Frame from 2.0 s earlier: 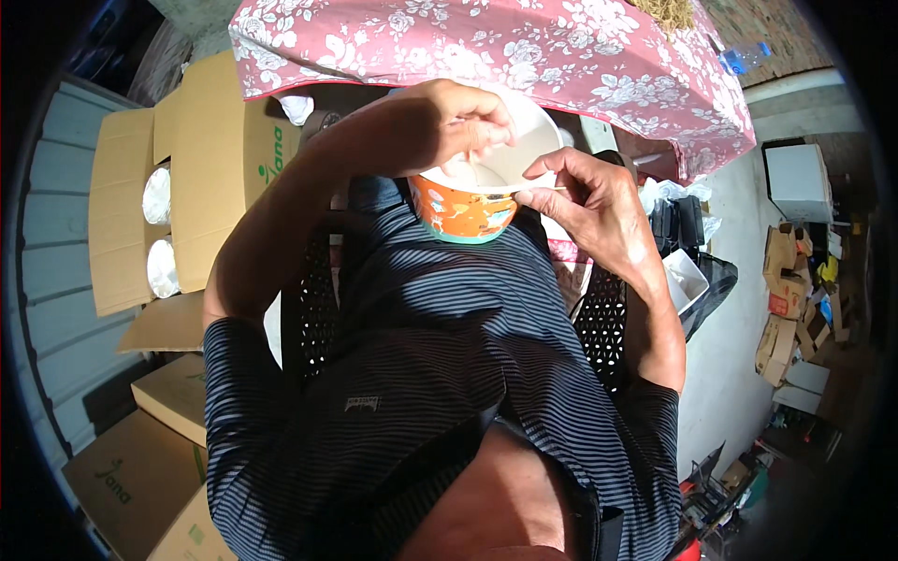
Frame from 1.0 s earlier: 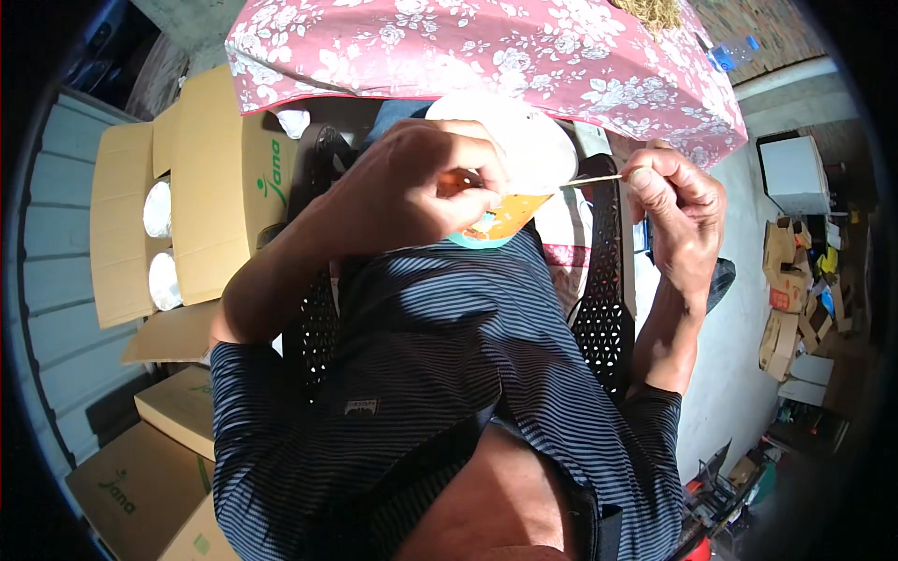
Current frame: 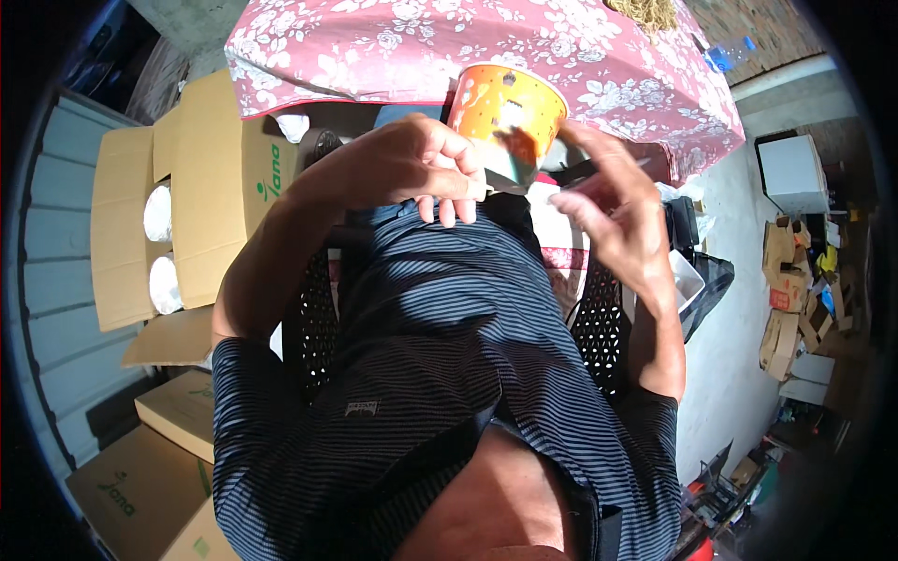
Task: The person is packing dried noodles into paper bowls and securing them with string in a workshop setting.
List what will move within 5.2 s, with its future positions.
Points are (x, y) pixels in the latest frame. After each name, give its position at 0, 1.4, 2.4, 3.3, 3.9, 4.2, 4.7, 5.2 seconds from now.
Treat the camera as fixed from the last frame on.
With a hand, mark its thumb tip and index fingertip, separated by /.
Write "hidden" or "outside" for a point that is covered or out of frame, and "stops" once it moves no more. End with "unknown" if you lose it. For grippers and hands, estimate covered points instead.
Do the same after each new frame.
orange paper bucket: (507, 123) (524, 124) (466, 168) (472, 152) (470, 163) stops
piece of twine: (485, 189) hidden (582, 187) (536, 184) (537, 183) (529, 187) (521, 173) (514, 160)
left hand: (474, 189)/(472, 198) (504, 153)/(499, 143) (443, 190)/(450, 164) (524, 216)/(529, 167) (509, 181)/(513, 172) (514, 182)/(509, 176) (465, 180)/(474, 157) (456, 154)/(471, 130)
right hand: (553, 202)/(563, 141) (526, 222)/(533, 217) (578, 173)/(568, 162) (546, 195)/(544, 185) (535, 195)/(539, 179) (539, 194)/(541, 182) (707, 117)/(705, 108) (534, 173)/(538, 168)

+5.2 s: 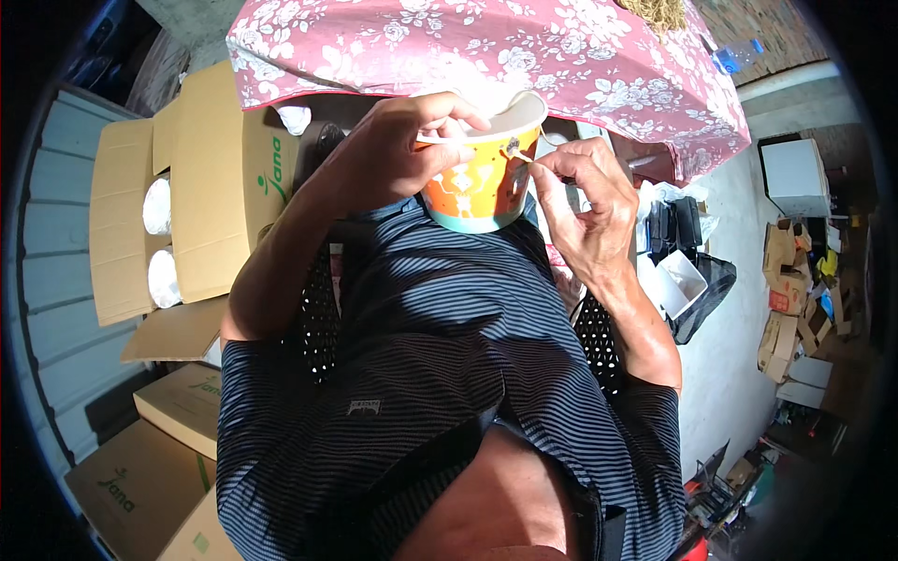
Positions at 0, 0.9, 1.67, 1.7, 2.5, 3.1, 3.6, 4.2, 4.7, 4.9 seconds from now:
orange paper bucket: (480, 163) (476, 159) (477, 159) (477, 159) (476, 160) (475, 160) (483, 157) (481, 159) (503, 163) (502, 164)
piece of twine: (521, 157) (525, 175) (514, 188) (514, 188) (508, 193) (503, 172) (509, 128) (524, 164) (580, 138) (572, 147)
left hand: (462, 150)/(477, 126) (473, 175)/(486, 145) (492, 162)/(504, 153) (496, 164)/(506, 157) (499, 175)/(501, 171) (474, 161)/(474, 155) (501, 96)/(491, 99) (522, 153)/(513, 152) (546, 165)/(543, 174) (547, 174)/(539, 185)
right hand: (541, 171)/(545, 166) (536, 184)/(541, 190) (527, 185)/(535, 187) (526, 185)/(534, 187) (518, 191)/(528, 189) (525, 187)/(525, 156) (524, 176)/(514, 173) (523, 179)/(515, 171) (602, 194)/(599, 169) (596, 187)/(592, 168)

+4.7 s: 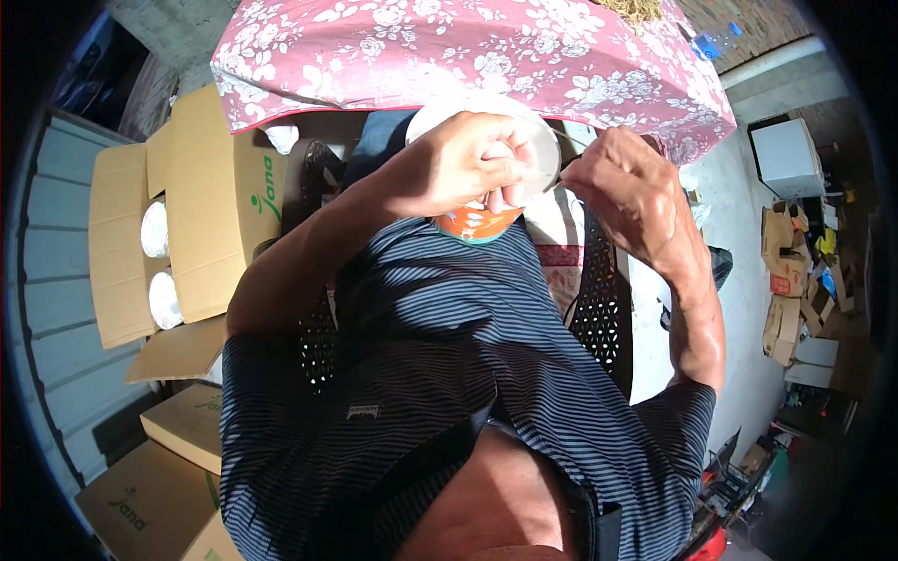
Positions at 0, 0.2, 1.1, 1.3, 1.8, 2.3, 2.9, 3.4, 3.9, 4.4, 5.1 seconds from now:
orange paper bucket: (481, 168) (481, 169) (463, 166) (462, 166) (462, 166) (466, 168) (467, 167) (466, 165) (467, 162) (470, 154) (474, 158)
piece of twine: (556, 137) (548, 146) (537, 151) (539, 151) (536, 148) (536, 150) (536, 168) (539, 175) (535, 193) (548, 186) (541, 189)
left hand: (524, 167)/(522, 176) (526, 176)/(519, 187) (527, 165)/(536, 171) (525, 168)/(536, 172) (526, 165)/(534, 176) (528, 162)/(536, 176) (520, 167)/(522, 172) (526, 167)/(527, 175) (530, 181)/(536, 168) (533, 197)/(535, 177) (531, 190)/(533, 179)
right hand: (582, 191)/(576, 166) (575, 185)/(568, 166) (536, 197)/(536, 162) (534, 183)/(532, 162) (539, 178)/(538, 159) (541, 175)/(538, 168) (551, 196)/(550, 175) (543, 196)/(543, 178) (539, 213)/(546, 206) (561, 194)/(544, 203) (544, 202)/(545, 202)

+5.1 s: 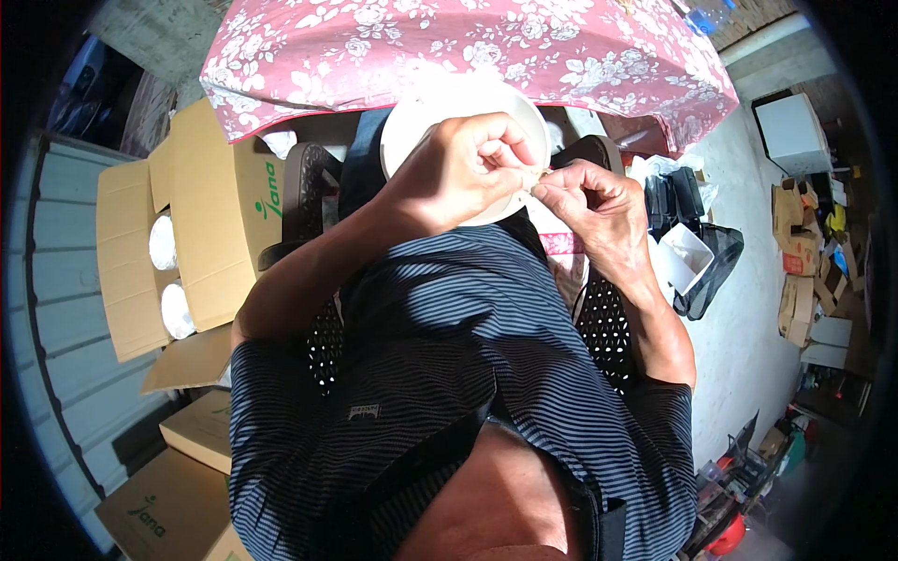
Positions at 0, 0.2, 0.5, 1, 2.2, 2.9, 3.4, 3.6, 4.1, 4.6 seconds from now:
orange paper bucket: (464, 151) (463, 149) (463, 146) (464, 144) (465, 149) (466, 153) (468, 149) (463, 148) (512, 174) (541, 155)
piece of twine: (536, 178) (537, 177) (535, 180) (534, 177) (532, 185) (536, 179) (556, 180) (558, 188) (563, 175) (579, 206)
left hand: (525, 179)/(527, 168) (523, 181)/(522, 169) (521, 177)/(523, 168) (517, 170)/(522, 160) (526, 180)/(529, 181) (516, 183)/(528, 175) (517, 193)/(534, 182) (516, 195)/(536, 191) (511, 179)/(514, 166) (548, 198)/(554, 185)
right hand: (540, 191)/(542, 190) (540, 192)/(541, 192) (542, 190)/(537, 187) (538, 187)/(534, 186) (540, 197)/(548, 181) (550, 191)/(556, 186) (573, 171)/(566, 184) (581, 173)/(570, 181) (596, 165)/(581, 162) (618, 200)/(621, 191)

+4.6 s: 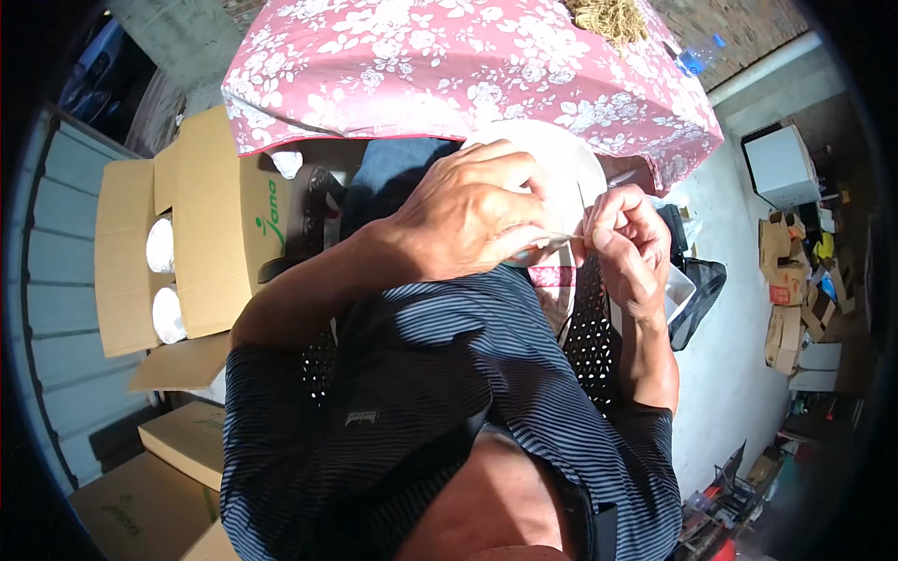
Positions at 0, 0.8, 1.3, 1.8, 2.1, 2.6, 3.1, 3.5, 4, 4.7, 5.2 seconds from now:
orange paper bucket: (533, 189) (470, 212) outside hidden hidden outside hidden hidden hidden hidden hidden
piece of twine: (565, 236) (501, 183) hidden hidden hidden hidden hidden hidden hidden hidden hidden
left hand: (538, 229)/(543, 217) (473, 152)/(486, 145) (364, 26)/(349, 3) (385, 56)/(384, 38) (387, 83)/(387, 74) (386, 64)/(384, 53) (378, 61)/(384, 52) (388, 56)/(377, 32) (446, 8)/(450, 3) (461, 3)/outside (425, 57)/(415, 53)
right hand: (601, 231)/(604, 222) (498, 302)/(529, 243) outside unknown

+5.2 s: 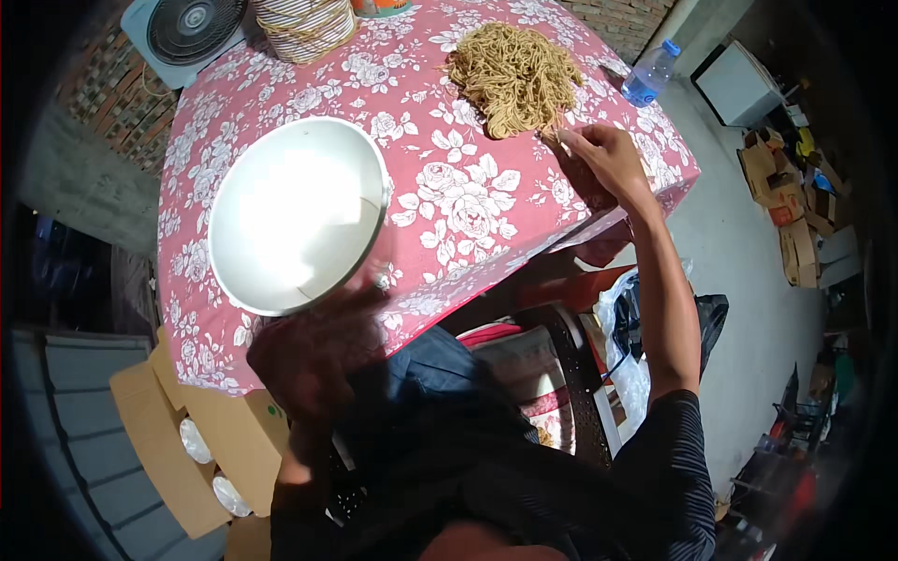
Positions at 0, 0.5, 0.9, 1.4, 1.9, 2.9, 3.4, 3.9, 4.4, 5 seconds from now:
orange paper bucket: (300, 215) (300, 215) (300, 215) (300, 215) (300, 215) (300, 215) (300, 215) (318, 208) (396, 449) (405, 432)
piece of twine: hidden hidden hidden (572, 114) (550, 263) (442, 431) (422, 434) (475, 323) (456, 398) (430, 386)
left hand: (333, 342)/(322, 336) (425, 357)/(428, 349) (521, 247)/(516, 218) (497, 231)/(494, 212) (546, 306)/(541, 294) (421, 449)/(426, 445) (412, 439)/(418, 440) (317, 293)/(303, 277) (399, 473)/(389, 447) (375, 454)/(371, 434)
right hand: (564, 136)/(572, 152) (621, 178)/(612, 178) (562, 258)/(559, 255) (577, 113)/(589, 110) (545, 327)/(548, 323) (465, 418)/(465, 414) (429, 440)/(426, 430) (463, 377)/(464, 383) (415, 436)/(417, 432) (434, 399)/(434, 399)

